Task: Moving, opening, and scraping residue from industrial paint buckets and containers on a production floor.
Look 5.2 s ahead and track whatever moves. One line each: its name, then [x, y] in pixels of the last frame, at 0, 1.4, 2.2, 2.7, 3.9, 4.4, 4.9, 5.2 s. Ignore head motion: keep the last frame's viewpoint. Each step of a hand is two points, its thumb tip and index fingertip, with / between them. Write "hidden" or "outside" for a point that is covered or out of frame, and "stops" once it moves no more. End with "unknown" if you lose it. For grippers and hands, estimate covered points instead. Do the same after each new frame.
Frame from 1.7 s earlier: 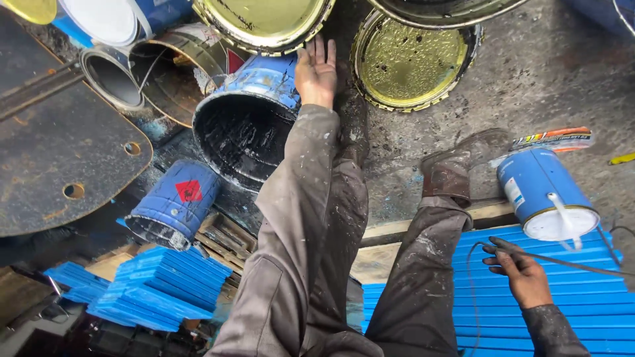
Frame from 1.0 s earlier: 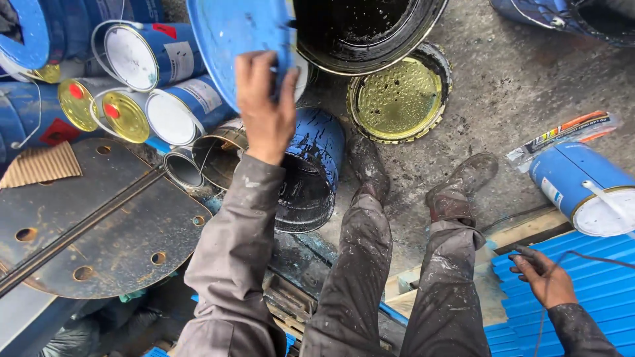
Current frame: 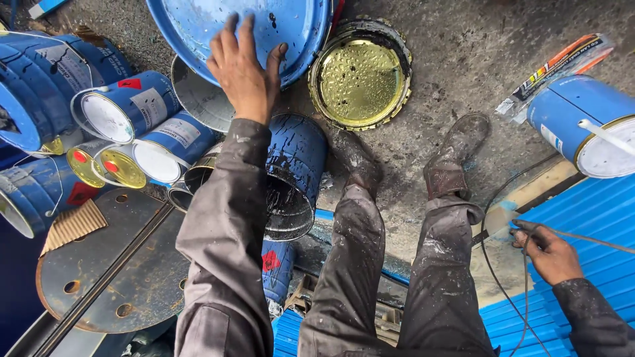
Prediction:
large blue bucket lid with gold underside: [241, 22] outside stops
small blue can with white plastic handle: [587, 125] [587, 125] [609, 100] [609, 115] [597, 111] outside outside outside
small white can lid with gold underside: [610, 149] [610, 149] outside outside [507, 29] stops
left hand: [286, 47]/[252, 17] [584, 125]/[560, 117] [588, 97]/[581, 95] [556, 145]/[547, 131] [576, 169]/[589, 156] outside outside outside
right hand: [520, 238]/[519, 226] outside outside outside outside/[634, 183] [592, 204]/[591, 197] outside outside/[629, 80]

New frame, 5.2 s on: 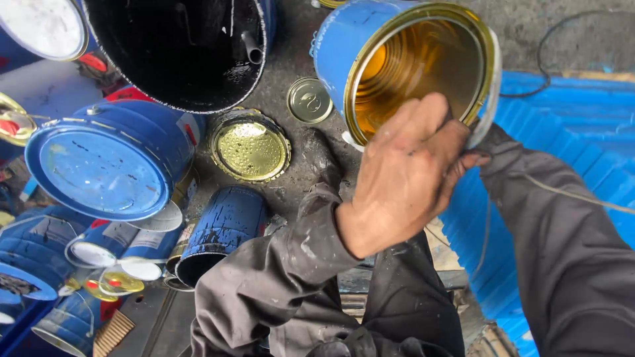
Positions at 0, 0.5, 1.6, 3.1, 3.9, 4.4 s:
small blue can with white plastic handle: [402, 71] [477, 73] [475, 17] [474, 5] [459, 22] [386, 93]
left hand: [475, 161]/[458, 143] [558, 141]/[530, 138] [482, 84]/[486, 58] [471, 66]/[467, 45] [492, 86]/[491, 82] [421, 168]/[419, 165]
right hand: [422, 92]/[419, 88] [457, 74]/[454, 68] [581, 7]/[571, 16] outside [506, 94]/[518, 93] [441, 95]/[446, 95]

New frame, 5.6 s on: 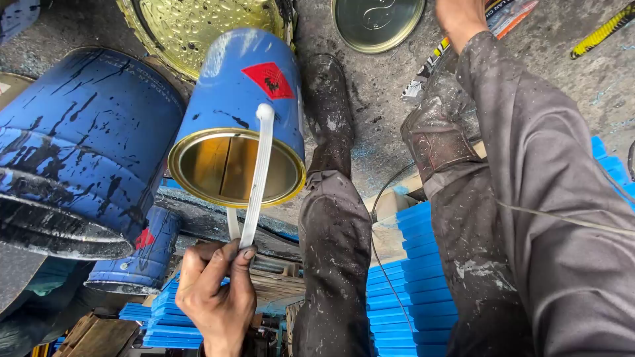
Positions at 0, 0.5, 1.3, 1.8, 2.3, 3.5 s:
small blue can with white plastic handle: [243, 119] [268, 137] [214, 98] outside hidden hidden
small white can lid with gold underside: [378, 12] [378, 12] [375, 38] [368, 64] [436, 87] hidden
left hand: [247, 249]/[238, 241] [256, 250]/[249, 239] [219, 235]/[208, 226] unknown

